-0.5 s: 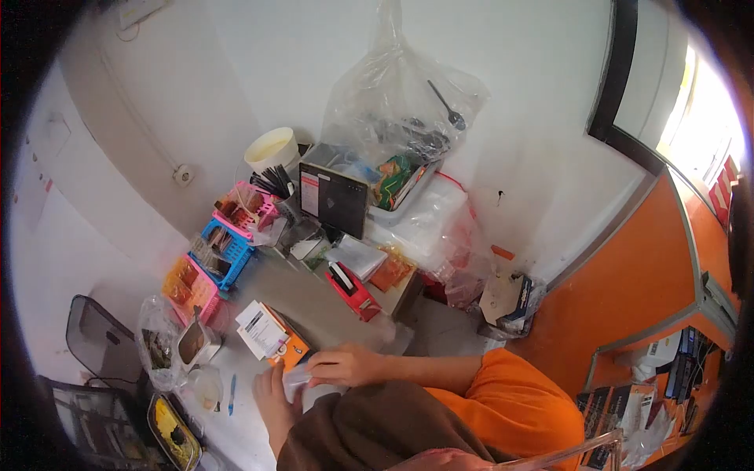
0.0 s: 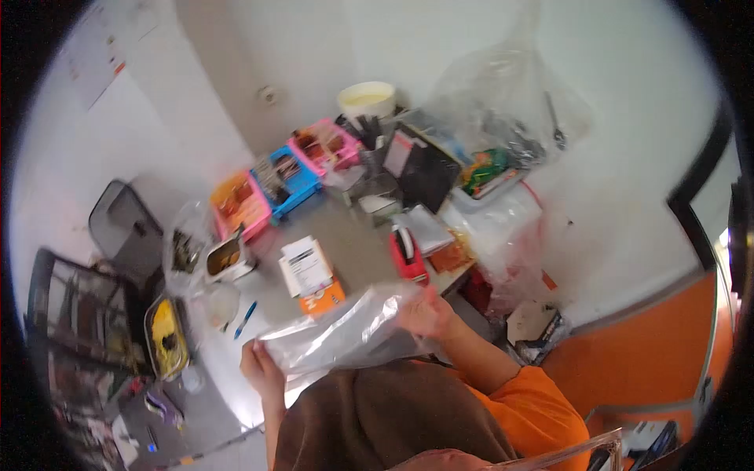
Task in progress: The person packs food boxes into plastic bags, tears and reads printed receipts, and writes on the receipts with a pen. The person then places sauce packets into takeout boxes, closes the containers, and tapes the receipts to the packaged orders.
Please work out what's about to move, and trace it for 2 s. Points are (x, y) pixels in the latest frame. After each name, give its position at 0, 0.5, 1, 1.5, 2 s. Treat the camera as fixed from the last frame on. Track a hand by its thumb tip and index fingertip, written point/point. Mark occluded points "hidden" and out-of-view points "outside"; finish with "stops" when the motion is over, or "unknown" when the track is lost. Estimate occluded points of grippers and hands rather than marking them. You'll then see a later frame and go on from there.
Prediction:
clear plastic bag: (339, 332) (316, 335) (305, 335) (285, 320) (319, 323)
left hand: (256, 343)/(261, 342) (325, 355)/(306, 343) (224, 366)/(232, 371) (235, 368)/(230, 363) (251, 362)/(257, 357)
right hand: (415, 312)/(386, 309) (318, 330)/(323, 332) (379, 288)/(396, 286) (359, 301)/(346, 292) (384, 296)/(372, 296)

